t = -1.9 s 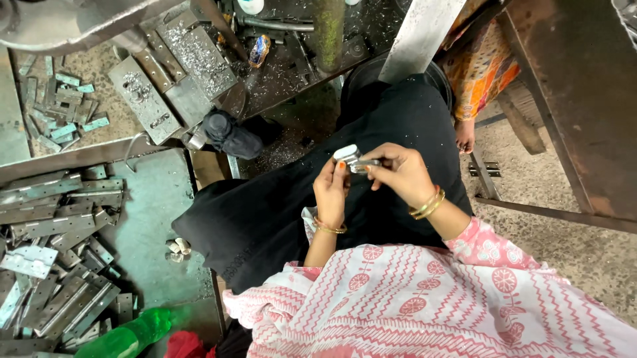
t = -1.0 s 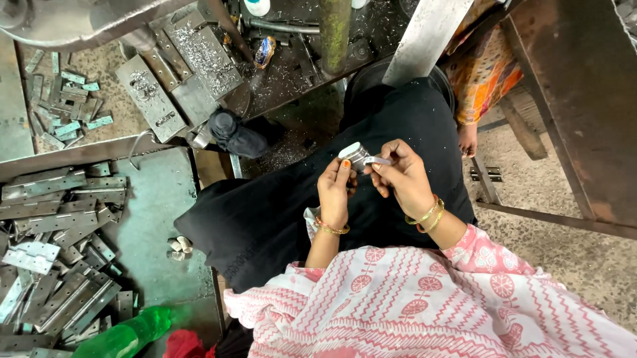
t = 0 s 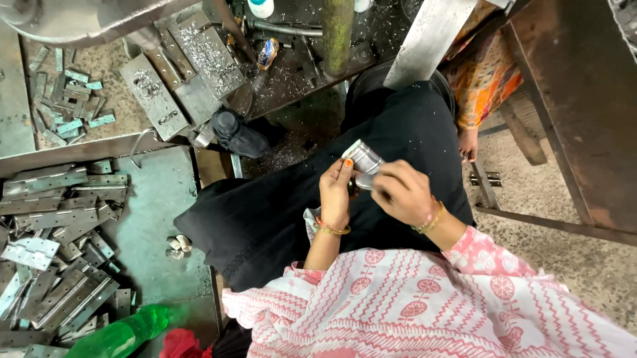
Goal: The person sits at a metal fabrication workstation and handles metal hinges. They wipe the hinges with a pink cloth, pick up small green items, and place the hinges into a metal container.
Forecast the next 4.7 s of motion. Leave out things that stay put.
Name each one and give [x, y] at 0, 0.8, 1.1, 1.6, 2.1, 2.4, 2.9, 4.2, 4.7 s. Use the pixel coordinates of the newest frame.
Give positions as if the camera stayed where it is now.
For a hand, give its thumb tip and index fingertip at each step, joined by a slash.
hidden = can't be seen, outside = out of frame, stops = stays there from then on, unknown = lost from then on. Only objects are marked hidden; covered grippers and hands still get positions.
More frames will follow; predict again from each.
small steel tin: [362, 157] [370, 169] [374, 175] [377, 167] [381, 186] [386, 191] [389, 207] [378, 213] [376, 222]
steel tin lid: [365, 181] [404, 141] [387, 159] hidden hidden hidden hidden hidden hidden
left hand: [348, 160]/[359, 165] [358, 170]/[360, 161] [367, 175]/[361, 162] [369, 174]/[364, 161] [373, 183]/[370, 175] [376, 188]/[375, 183] [383, 202]/[384, 195] [370, 212]/[376, 208] [368, 214]/[374, 215]
right hand: [371, 186]/[373, 182] [410, 139]/[398, 130] [391, 151]/[377, 146] [381, 153]/[370, 144] [392, 177]/[368, 160] [384, 170]/[350, 164] [365, 183]/[335, 175] [379, 219]/[373, 196] [379, 235]/[366, 201]

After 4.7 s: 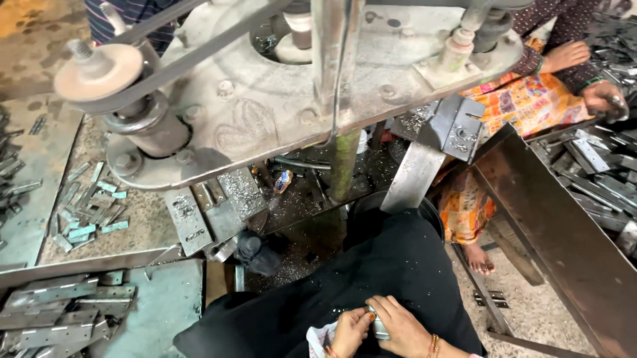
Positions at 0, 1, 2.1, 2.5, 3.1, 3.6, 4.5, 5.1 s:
small steel tin: [379, 324] [354, 277] hidden hidden [320, 156] stops
left hand: [371, 314]/[377, 315] [333, 288]/[345, 284] [295, 275]/[307, 298] [298, 272]/[311, 296] [301, 278]/[314, 300] [277, 245]/[292, 258] [310, 274]/[314, 239] [239, 273]/[262, 293]
right hand: [383, 338]/[369, 301] [349, 294]/[348, 256] [302, 186]/[304, 164] [303, 177]/[301, 167] [393, 163]/[321, 152] [330, 303]/[292, 241] [275, 325]/[262, 267] [309, 357]/[287, 326]

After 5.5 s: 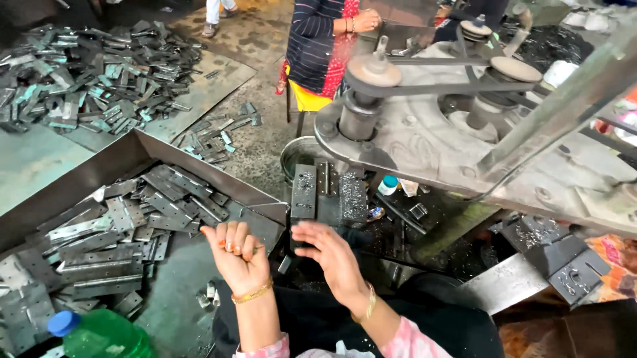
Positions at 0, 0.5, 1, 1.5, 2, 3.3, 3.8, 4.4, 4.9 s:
pinch of green and brown leaf bits: hidden hidden hidden hidden hidden [246, 236] [276, 221] hidden hidden
left hand: [203, 229]/[224, 248] [187, 233]/[209, 247] [191, 227]/[211, 242] [200, 224]/[217, 240] [201, 224]/[220, 240] [219, 224]/[232, 232] [256, 208]/[264, 203] [366, 250]/[366, 233] [388, 294]/[388, 267]
right hand: [326, 235]/[304, 226] [294, 159]/[275, 157] [297, 139]/[285, 131] [299, 133]/[287, 127] [299, 150]/[286, 143] [301, 188]/[260, 185] [303, 212]/[258, 194] [325, 272]/[324, 233] [338, 308]/[347, 258]

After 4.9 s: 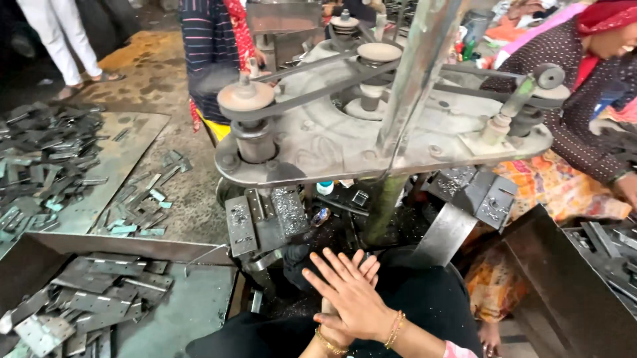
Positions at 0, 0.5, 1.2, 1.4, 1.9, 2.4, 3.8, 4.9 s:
left hand: [363, 283]/[355, 258] [326, 270]/[347, 245] [321, 259]/[345, 238] unknown
right hand: [313, 318]/[307, 267] [311, 295]/[306, 253] [303, 322]/[283, 288] [296, 320]/[283, 275] [300, 296]/[296, 249] [291, 328]/[275, 277] [280, 299]/[273, 254] [284, 321]/[269, 270]

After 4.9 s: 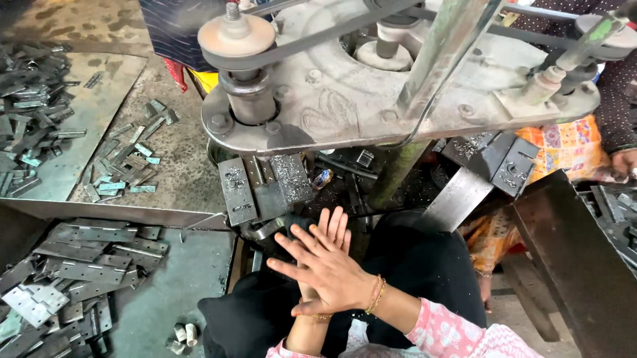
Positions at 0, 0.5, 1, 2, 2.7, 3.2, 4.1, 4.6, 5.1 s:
left hand: [288, 268]/[309, 219] [297, 247]/[322, 211] [303, 242]/[333, 214] [294, 246]/[327, 211] [298, 267]/[327, 249] [313, 245]/[336, 250] [325, 244]/[335, 229] [323, 242]/[342, 253] [342, 252]/[357, 243]
right hand: [291, 314]/[269, 259] [292, 295]/[276, 240] [284, 307]/[262, 254] [285, 332]/[257, 278] [303, 321]/[278, 255] [307, 304]/[284, 252] [321, 304]/[299, 257] [308, 264]/[322, 228] [327, 285]/[323, 233]

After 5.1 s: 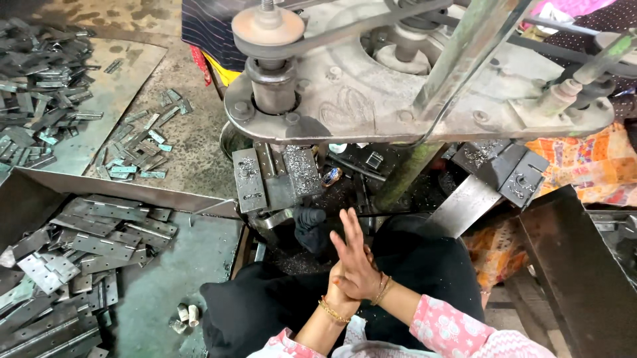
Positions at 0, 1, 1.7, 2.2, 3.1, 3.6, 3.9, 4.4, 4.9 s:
left hand: [347, 252]/[362, 244] [353, 246]/[366, 251] [359, 243]/[371, 241] [349, 240]/[361, 246] [379, 233]/[383, 208] [372, 235]/[376, 214] [374, 236]/[376, 214] [343, 237]/[367, 211] [358, 235]/[380, 210]
right hand: [334, 279]/[333, 228] [355, 251]/[363, 206] [349, 255]/[350, 222] [362, 251]/[356, 242] [397, 255]/[395, 242] [382, 261]/[383, 254] [382, 260]/[382, 253] [395, 270]/[391, 262] [407, 258]/[400, 238]

